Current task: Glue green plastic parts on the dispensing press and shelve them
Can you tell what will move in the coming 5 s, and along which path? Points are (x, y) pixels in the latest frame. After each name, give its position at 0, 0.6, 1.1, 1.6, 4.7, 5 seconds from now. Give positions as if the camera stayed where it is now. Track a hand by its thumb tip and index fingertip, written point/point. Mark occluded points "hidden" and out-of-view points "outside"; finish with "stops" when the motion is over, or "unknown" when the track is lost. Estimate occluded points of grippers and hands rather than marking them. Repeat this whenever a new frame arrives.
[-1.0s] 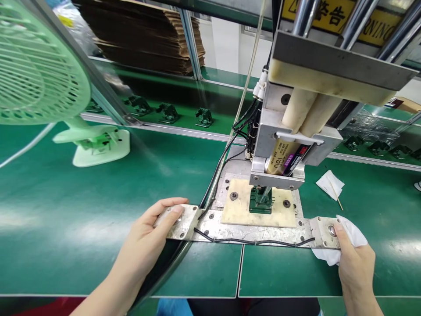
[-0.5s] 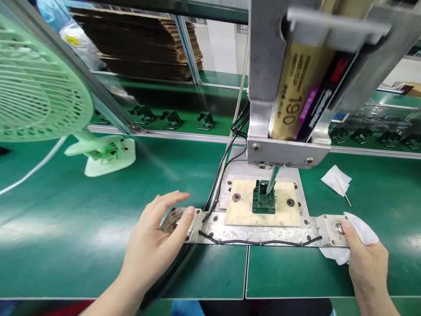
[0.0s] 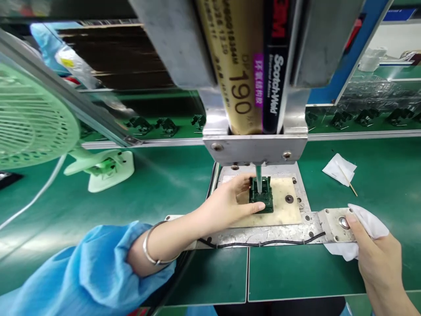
green plastic part: (261, 195) outside outside hidden hidden hidden
green plastic part: (199, 123) (199, 123) (199, 123) (199, 123) hidden (191, 165)
white wiping cloth: (362, 228) (371, 226) outside outside hidden (371, 248)
left hand: (266, 205)/(260, 177) (234, 264)/(275, 285) outside outside unknown
right hand: (346, 214)/(351, 212) (355, 215)/(360, 209) unknown

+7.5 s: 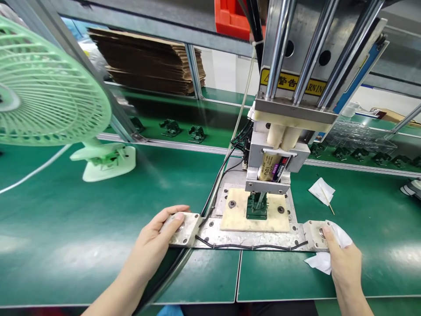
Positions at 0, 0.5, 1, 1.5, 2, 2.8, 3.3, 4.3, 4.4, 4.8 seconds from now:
green plastic part: (257, 206) (257, 206) (257, 206) (257, 206) (257, 206) (257, 206) (257, 206) (251, 229) (247, 254) (246, 289)
white wiping cloth: (334, 241) (334, 241) (335, 242) (336, 242) (336, 241) (336, 241) (336, 242) (339, 242) (338, 242) (355, 247)
left hand: (186, 212)/(187, 210) (185, 212)/(188, 210) (186, 212)/(188, 210) (186, 212)/(187, 210) (186, 212)/(186, 209) (186, 213)/(186, 210) (187, 210)/(187, 209) (262, 209)/(254, 216) (260, 220)/(254, 238) outside/(238, 258)
right hand: (322, 225)/(324, 229) (323, 226)/(325, 228) (323, 225)/(326, 229) (323, 225)/(325, 228) (323, 226)/(326, 229) (323, 226)/(326, 229) (323, 226)/(326, 229) (324, 228)/(328, 230) (325, 228)/(330, 229) (339, 237)/(350, 236)

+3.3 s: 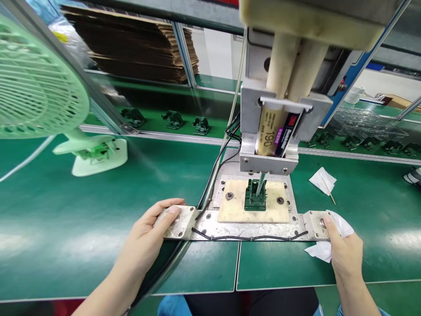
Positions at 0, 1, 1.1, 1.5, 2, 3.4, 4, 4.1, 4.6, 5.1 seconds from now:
green plastic part: (255, 196) (249, 222) (244, 247) (244, 283) (236, 308) (195, 158) (229, 132) (231, 128) (231, 128) hidden
green plastic part: (201, 125) (201, 125) (201, 125) (201, 125) (201, 125) (201, 125) (201, 125) (202, 126) (206, 133) (198, 156)
white wiping cloth: (336, 231) (339, 231) (338, 231) (355, 237) outside (364, 243) (356, 241) (355, 241) (349, 239) (345, 239)
left hand: (181, 203)/(182, 202) (259, 201)/(252, 207) (257, 213)/(251, 231) (239, 313)/(233, 253) outside/(217, 272) (194, 166)/(187, 144) (233, 129)/(229, 120) (228, 129)/(221, 119) (215, 136)/(204, 134) (205, 160)/(188, 159)
right hand: (323, 216)/(326, 219) (324, 218)/(328, 219) (326, 218)/(330, 218) (340, 227)/(351, 226) outside (347, 234)/(357, 233) unknown

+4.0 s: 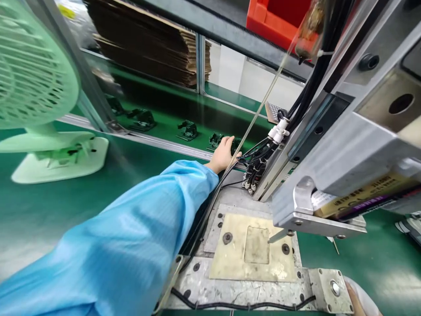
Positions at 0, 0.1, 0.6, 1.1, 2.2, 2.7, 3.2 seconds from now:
green plastic part: (216, 140) (215, 142) (212, 151) (200, 179) (260, 239) stops
white wiping cloth: (367, 310) (365, 309) (358, 305) (354, 305) (356, 305) (347, 292) (357, 295)
left hand: (240, 149)/(237, 139) (234, 148)/(229, 137) (219, 154)/(208, 151) (207, 184)/(187, 180) (261, 272)/(258, 217) (178, 259)/(172, 240) (171, 257)/(172, 247)

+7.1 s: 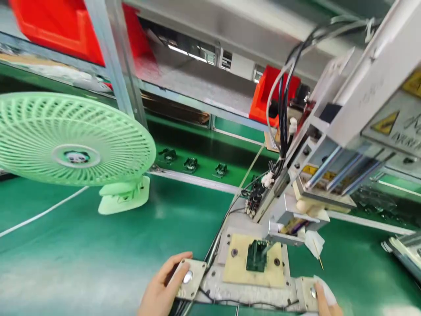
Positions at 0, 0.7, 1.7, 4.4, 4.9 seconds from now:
green plastic part: (257, 255) (256, 253) outside (228, 176) (246, 175)
white wiping cloth: (326, 292) (326, 297) (332, 299) outside outside
left hand: (188, 262)/(190, 257) (264, 268)/(257, 241) unknown
right hand: (319, 277)/(318, 276) (320, 284)/(315, 281) (324, 284)/(322, 281) outside/(329, 314) unknown

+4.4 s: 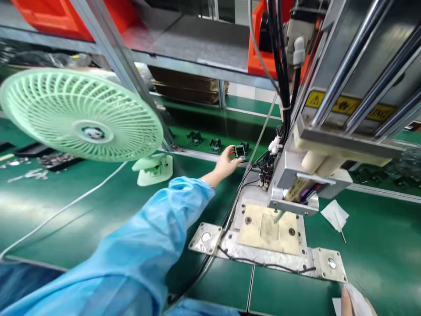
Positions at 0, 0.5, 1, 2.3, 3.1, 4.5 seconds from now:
green plastic part: (239, 152) (258, 150) hidden hidden hidden hidden
green plastic part: (245, 147) hidden hidden (272, 224) stops
white wiping cloth: (355, 300) (352, 298) (348, 297) (351, 277) (345, 266) (345, 265)

